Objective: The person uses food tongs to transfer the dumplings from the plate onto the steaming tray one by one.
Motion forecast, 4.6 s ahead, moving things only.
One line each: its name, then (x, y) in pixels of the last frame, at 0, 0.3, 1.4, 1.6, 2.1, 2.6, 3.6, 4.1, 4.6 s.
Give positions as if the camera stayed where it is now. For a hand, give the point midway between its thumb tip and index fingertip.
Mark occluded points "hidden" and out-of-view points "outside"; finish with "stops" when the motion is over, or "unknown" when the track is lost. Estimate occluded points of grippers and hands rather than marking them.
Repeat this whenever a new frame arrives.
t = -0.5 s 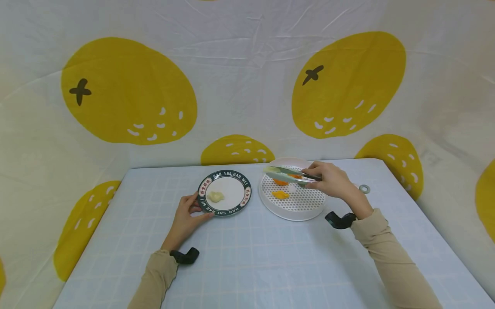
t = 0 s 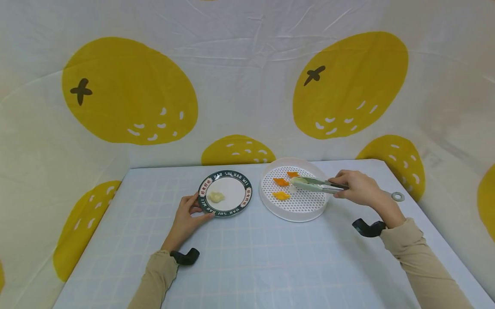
green-tipped metal food tongs: (329, 186) (332, 192) (334, 194) (336, 191) (326, 183) (291, 179) (242, 200) (243, 203) (246, 199)
pale white dumpling: (298, 182) (300, 189) (303, 193) stops
right hand: (332, 190) (335, 196) (337, 198) (338, 195) (326, 185) (292, 181) (242, 203) (243, 205) (246, 200)

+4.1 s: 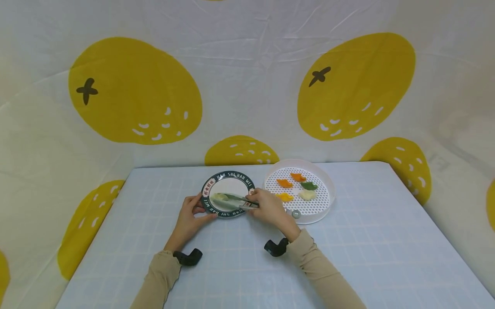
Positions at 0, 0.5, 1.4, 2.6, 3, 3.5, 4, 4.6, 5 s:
green-tipped metal food tongs: (247, 203) (250, 200) (301, 194) (331, 204) (332, 202) (332, 198) (301, 201) (269, 217) (268, 225)
pale white dumpling: (219, 198) (221, 193) (270, 184) (298, 205) stops
right hand: (246, 206) (249, 201) (302, 195) (333, 206) (335, 205) (334, 201) (305, 206) (271, 221) (267, 229)

